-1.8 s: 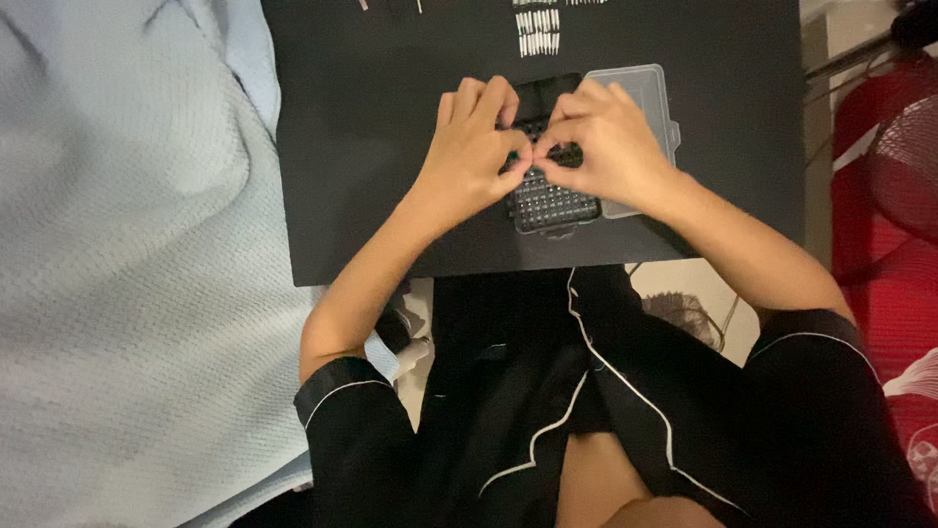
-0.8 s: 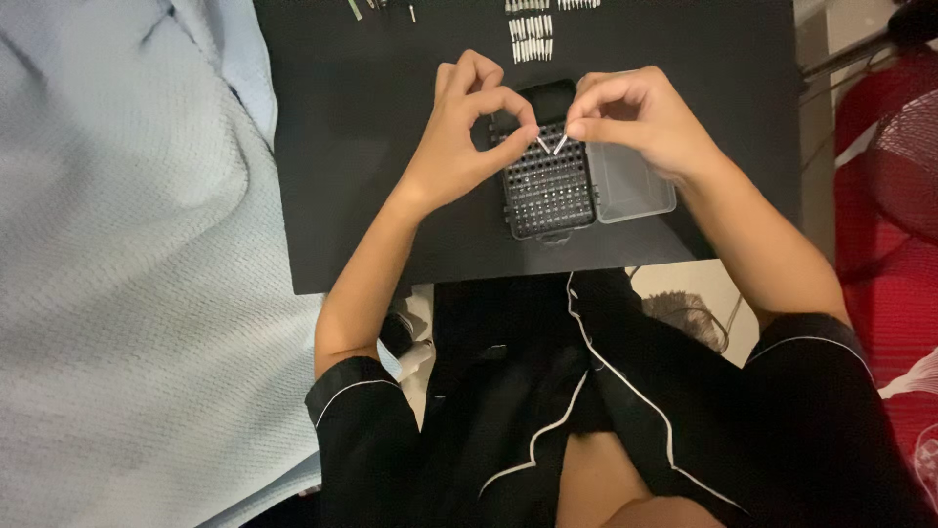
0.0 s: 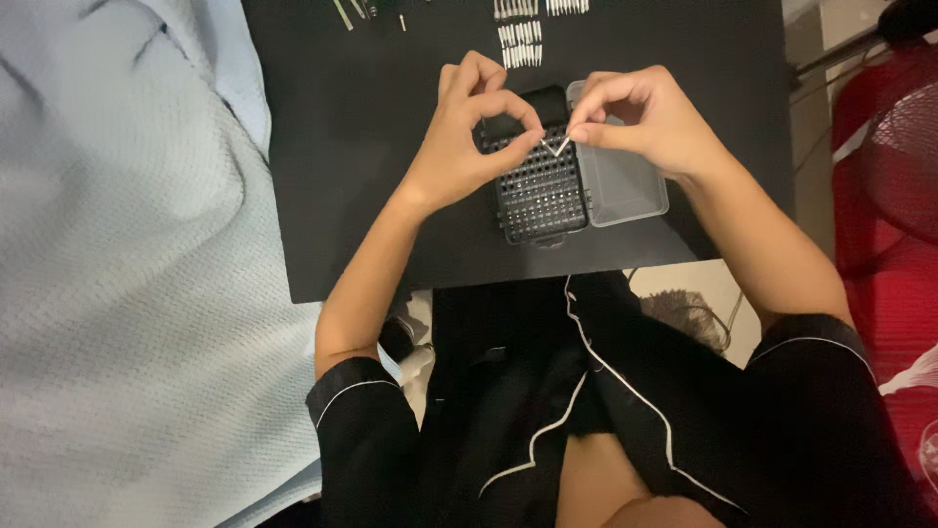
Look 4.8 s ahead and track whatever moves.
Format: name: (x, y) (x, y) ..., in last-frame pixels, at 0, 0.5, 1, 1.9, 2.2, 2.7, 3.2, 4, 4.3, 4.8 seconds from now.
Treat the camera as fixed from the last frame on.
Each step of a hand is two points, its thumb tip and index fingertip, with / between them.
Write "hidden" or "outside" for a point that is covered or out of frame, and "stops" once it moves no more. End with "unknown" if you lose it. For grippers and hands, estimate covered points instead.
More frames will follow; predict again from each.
silver screwdriver bit: (548, 147) (567, 119) hidden hidden hidden (573, 23) (571, 25) (549, 39) stops
silver screwdriver bit: (563, 145) (590, 122) hidden hidden (575, 23) (574, 26) (573, 28) (553, 39) stops
left hand: (538, 146)/(526, 136) (558, 124)/(546, 109) (566, 22)/(559, 12) (566, 21)/(557, 10) (568, 38)/(561, 25) (561, 31)/(557, 21) (568, 30)/(562, 20) (517, 167)/(511, 158) (514, 202)/(508, 191) (514, 193)/(508, 187)
right hand: (573, 141)/(574, 133) (601, 115)/(601, 111) (588, 30)/(594, 19) (585, 25)/(588, 17) (581, 35)/(586, 30) (585, 38)/(588, 30) (581, 37)/(582, 28) (565, 168)/(561, 155) (542, 194)/(540, 184) (534, 191)/(534, 180)

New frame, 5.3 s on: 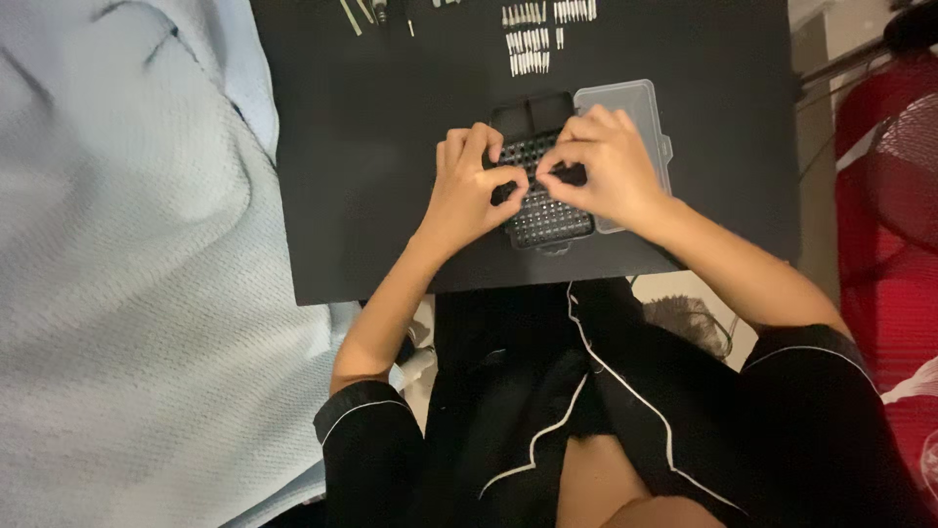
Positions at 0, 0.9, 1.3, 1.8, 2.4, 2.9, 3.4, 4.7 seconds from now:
silver screwdriver bit: hidden (548, 156) (553, 154) (561, 153) (576, 30) hidden hidden (585, 39)
silver screwdriver bit: hidden (562, 153) (567, 152) (575, 153) (599, 37) hidden hidden (588, 38)
left hand: (521, 194)/(517, 187) (542, 167)/(535, 153) (547, 163)/(541, 150) (557, 177)/(557, 176) (573, 32)/(565, 22) (582, 23)/(580, 14) (583, 24)/(581, 15) (576, 52)/(575, 36)
right hand: (544, 183)/(546, 171) (569, 157)/(573, 148) (573, 159)/(578, 146) (583, 168)/(595, 159) (616, 39)/(620, 32) (601, 24)/(606, 18) (601, 28)/(606, 20) (601, 52)/(606, 44)

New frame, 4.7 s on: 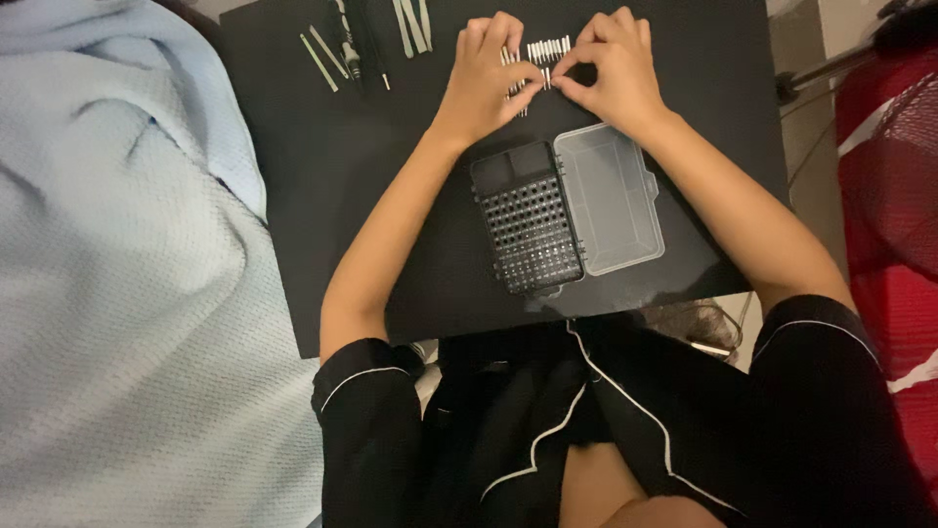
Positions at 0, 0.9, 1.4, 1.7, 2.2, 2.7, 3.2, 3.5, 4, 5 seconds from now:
silver screwdriver bit: (544, 79) (540, 85) (513, 90) stops
silver screwdriver bit: (548, 78) (523, 85) stops
left hand: (537, 92)/(533, 79) (535, 93)/(530, 79) (498, 170)/(495, 160) (496, 205)/(491, 198) (503, 222)/(496, 214) (507, 223)/(499, 216) (505, 224)/(501, 214) (508, 214)/(503, 206) (516, 197)/(508, 188) (499, 128)/(495, 120)
right hand: (562, 88)/(566, 80) (562, 92)/(566, 85) (550, 160)/(552, 142) (541, 201)/(540, 183) (527, 223)/(525, 210) (526, 223)/(524, 211) (524, 223)/(524, 212) (532, 209)/(530, 196) (548, 188)/(546, 180) (580, 113)/(580, 116)

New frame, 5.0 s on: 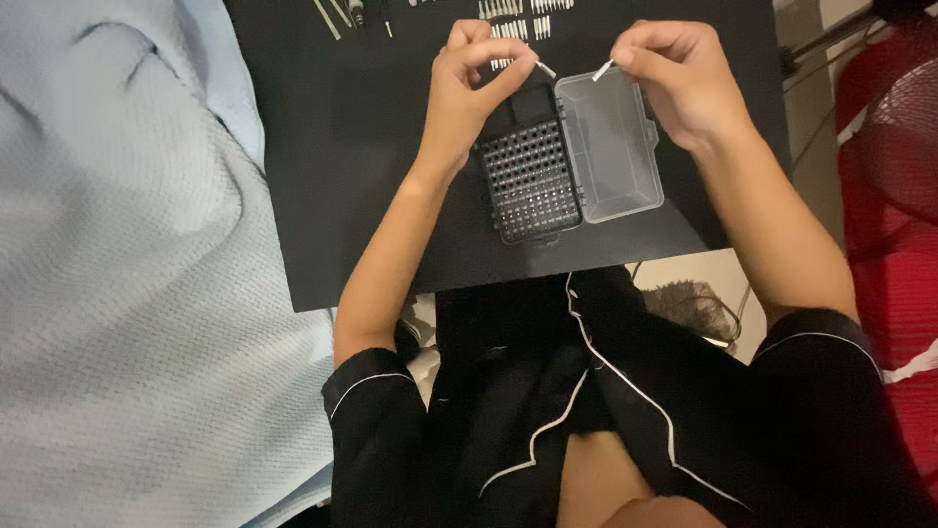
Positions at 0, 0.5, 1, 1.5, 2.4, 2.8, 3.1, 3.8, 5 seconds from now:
silver screwdriver bit: (545, 69) (563, 38) hidden hidden (576, 19) (576, 19) (576, 20) (550, 27) (550, 27)
silver screwdriver bit: (602, 70) (605, 42) hidden hidden (580, 19) (579, 21) (579, 22) (555, 27) (555, 27)
left hand: (528, 70)/(525, 61) (548, 44)/(541, 32) (567, 15)/(566, 2) (570, 13)/(568, 0) (567, 36)/(562, 24) (566, 35)/(567, 21) (566, 35)/(571, 19) (531, 153)/(526, 139) (536, 159)/(532, 150)
right hand: (619, 57)/(618, 61) (623, 38)/(627, 34) (593, 14)/(598, 8) (590, 11)/(594, 4) (591, 29)/(594, 22) (588, 29)/(590, 23) (586, 26)/(590, 20) (581, 142)/(588, 126) (563, 158)/(564, 144)

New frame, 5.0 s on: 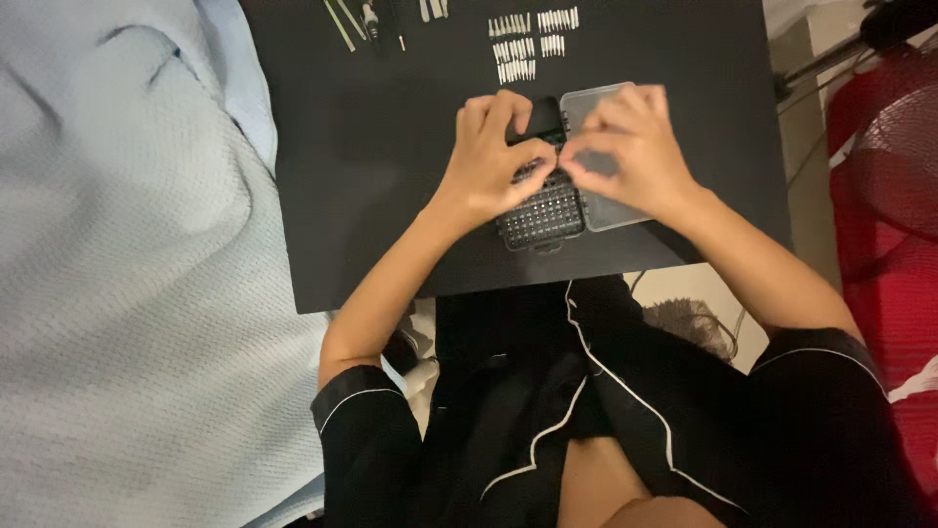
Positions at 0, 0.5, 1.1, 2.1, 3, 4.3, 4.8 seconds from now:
silver screwdriver bit: hidden (555, 141) (560, 148) hidden (590, 23) (564, 38) (564, 38)
silver screwdriver bit: hidden (582, 131) (582, 147) (595, 14) (596, 20) (568, 38) (568, 38)
left hand: (546, 171)/(543, 162) (541, 163)/(554, 159) (549, 161)/(546, 154) (577, 21)/(573, 10) (583, 32)/(579, 20) (557, 48)/(551, 37) (545, 186)/(541, 173)
right hand: (572, 170)/(573, 157) (592, 147)/(602, 142) (598, 150)/(604, 137) (603, 19)/(607, 15) (601, 32)/(606, 26) (607, 46)/(611, 43) (568, 186)/(568, 174)

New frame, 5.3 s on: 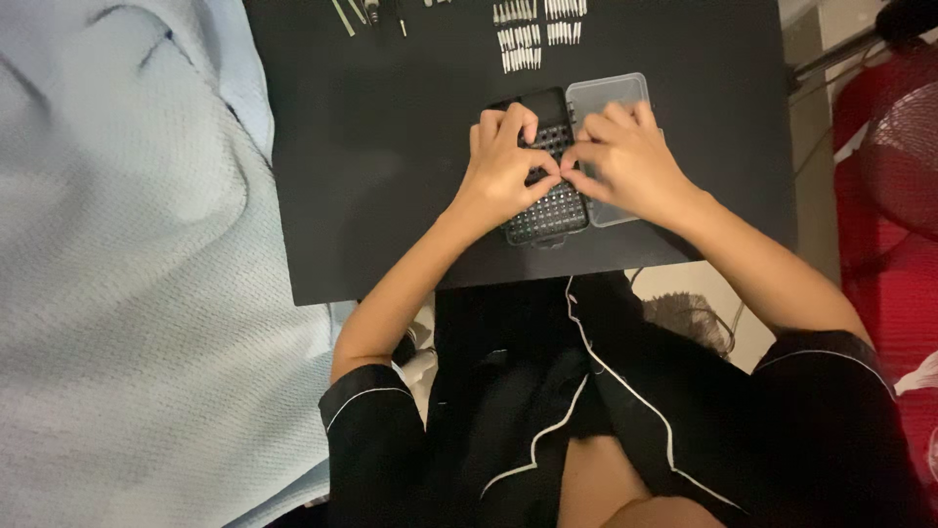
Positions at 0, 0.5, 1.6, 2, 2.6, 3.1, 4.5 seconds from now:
silver screwdriver bit: hidden hidden (577, 150) (580, 141) (584, 136) (589, 133) (597, 34)
left hand: (558, 187)/(550, 178) (557, 185)/(552, 176) (572, 170)/(562, 158) (576, 158)/(564, 146) (580, 149)/(568, 137) (584, 149)/(572, 136) (552, 122)/(547, 113)
right hand: (570, 179)/(572, 167) (574, 174)/(578, 159) (589, 155)/(592, 141) (596, 147)/(601, 132) (601, 143)/(607, 129) (603, 135)/(606, 128) (620, 46)/(621, 37)

